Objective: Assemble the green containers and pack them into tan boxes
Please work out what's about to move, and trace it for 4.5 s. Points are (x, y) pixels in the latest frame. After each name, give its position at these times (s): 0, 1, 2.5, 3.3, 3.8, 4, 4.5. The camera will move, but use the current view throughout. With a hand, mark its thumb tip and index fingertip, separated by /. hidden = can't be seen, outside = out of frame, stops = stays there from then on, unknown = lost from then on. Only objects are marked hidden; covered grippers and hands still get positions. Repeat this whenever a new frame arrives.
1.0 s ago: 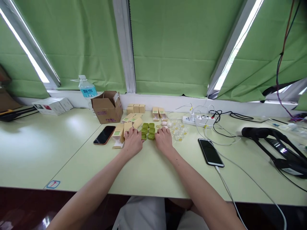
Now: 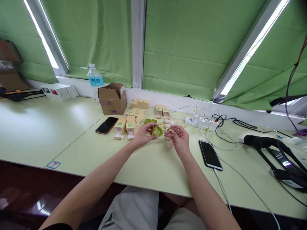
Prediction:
small yellow clip: (168, 131) (163, 135) hidden hidden hidden hidden hidden
left hand: (159, 137)/(158, 126) (160, 138)/(165, 130) (158, 135)/(162, 128) stops
right hand: (170, 129)/(171, 128) (165, 134)/(161, 135) (162, 137)/(158, 133) (161, 138)/(156, 135) (161, 138)/(157, 135) (161, 137)/(157, 136) (161, 138)/(157, 133)

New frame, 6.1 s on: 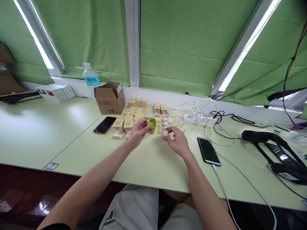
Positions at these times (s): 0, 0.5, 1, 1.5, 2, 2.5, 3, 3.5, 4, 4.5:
green container: (152, 123) (158, 128) (159, 130) (161, 131) (155, 127) (157, 130) stops
pale pink rounded insert: (165, 134) (165, 130) (164, 132) (164, 131) (158, 129) (158, 133) (158, 132) (158, 132) (158, 133) hidden
left hand: (151, 126)/(152, 119) (159, 131)/(161, 123) (160, 132)/(162, 125) (162, 136)/(163, 126) (161, 133)/(161, 122) (160, 136)/(165, 127) (162, 134)/(164, 126) (162, 135)/(164, 126) stops
right hand: (164, 136)/(164, 132) (163, 130)/(162, 128) (162, 130)/(161, 132) (163, 129)/(161, 129) (163, 132)/(164, 124) (162, 136)/(156, 130) stops

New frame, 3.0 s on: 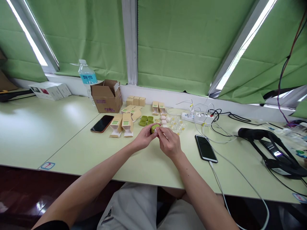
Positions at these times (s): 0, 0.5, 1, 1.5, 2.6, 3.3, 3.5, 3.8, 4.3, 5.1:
green container: (154, 128) (154, 129) (154, 129) (154, 129) (147, 122) (149, 126) (152, 129) (154, 130) (157, 130) (158, 129)
pale pink rounded insert: (156, 130) (156, 131) (156, 131) hidden (152, 122) (156, 126) (158, 129) (159, 131) hidden hidden
clear plastic cover: hidden hidden hidden hidden (176, 131) (167, 128) (163, 131) stops
left hand: (160, 132)/(162, 125) (160, 133)/(162, 125) (161, 134)/(162, 124) (161, 136)/(162, 125) (154, 129)/(150, 118) (155, 131)/(153, 121) (156, 133)/(155, 123) (157, 135)/(158, 124) (156, 131)/(157, 125) (155, 129)/(157, 120)
right hand: (159, 135)/(154, 127) (159, 135)/(154, 128) (160, 134)/(155, 127) (159, 135)/(153, 127) (174, 133)/(182, 128) (165, 132)/(168, 123) (160, 134)/(161, 125) stops

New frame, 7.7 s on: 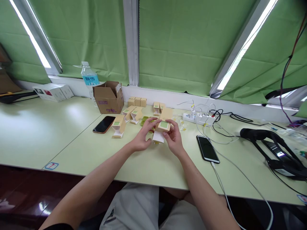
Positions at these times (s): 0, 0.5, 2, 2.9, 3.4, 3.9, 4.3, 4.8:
green container: (156, 142) (156, 142) (156, 142) (166, 128) (168, 128) (166, 129) (166, 129) (164, 130)
clear plastic cover: hidden (156, 142) (156, 142) (164, 131) (165, 130) (163, 130) (163, 129) (160, 130)
tan box with green label: (164, 122) (162, 122) (158, 119) (148, 134) (149, 160) (150, 155) (154, 155) (154, 159)
left hand: (155, 139)/(162, 121) (158, 133)/(158, 121) (153, 126)/(150, 114) (143, 140)/(151, 129) (145, 156)/(155, 137) (144, 175)/(155, 158) (147, 138)/(154, 132) (143, 151)/(150, 142)
right hand: (163, 131)/(165, 121) (166, 131)/(163, 120) (158, 136)/(157, 124) (163, 133)/(164, 124) (164, 131)/(168, 123) (162, 133)/(165, 124) (162, 132)/(165, 124) (160, 134)/(163, 125)

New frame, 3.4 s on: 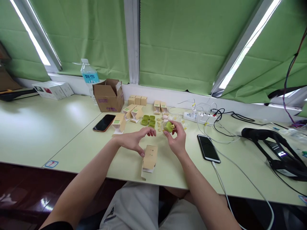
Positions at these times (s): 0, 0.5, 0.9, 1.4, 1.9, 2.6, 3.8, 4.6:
green container: (169, 127) (167, 128) (166, 128) (164, 129) (167, 128) (159, 134) (155, 138) hidden
clear plastic cover: (166, 129) (164, 129) (163, 128) (161, 129) (164, 127) (153, 134) hidden hidden
tan box with green label: (150, 159) (150, 154) (155, 154) (154, 158) (157, 144) (153, 142) (155, 141) (155, 141)
left hand: (145, 155)/(155, 136) (144, 174)/(156, 157) (147, 137)/(154, 131) (144, 149)/(150, 141) (152, 131)/(152, 131) (156, 135)/(155, 128) (152, 129)/(156, 125) (150, 136)/(155, 133)
right hand: (165, 130)/(168, 122) (163, 132)/(166, 123) (162, 131)/(165, 123) (160, 133)/(164, 124) (163, 131)/(167, 123) (155, 139)/(157, 126) (161, 136)/(156, 135) (159, 136)/(159, 134)

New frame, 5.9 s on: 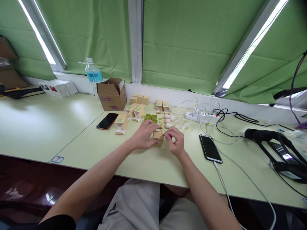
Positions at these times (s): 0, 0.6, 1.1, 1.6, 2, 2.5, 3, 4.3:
tan box with green label: (158, 137) (152, 102) (136, 99) stops
tan box with green label: (121, 120) (121, 120) (121, 120) (121, 120) (121, 120) (126, 116) (171, 108) (164, 119)
left hand: (160, 142)/(162, 131) (151, 106)/(152, 99) (143, 101)/(142, 98) (142, 105)/(142, 102) (134, 108)/(134, 103) (127, 124)/(121, 115) (159, 122)/(154, 107) (156, 127)/(162, 121)
right hand: (166, 133)/(164, 139) (175, 131)/(169, 131) (171, 134)/(166, 131) (169, 135)/(164, 133) (165, 136)/(162, 138) (163, 135)/(162, 138) (163, 130)/(167, 121) (164, 133)/(166, 122)

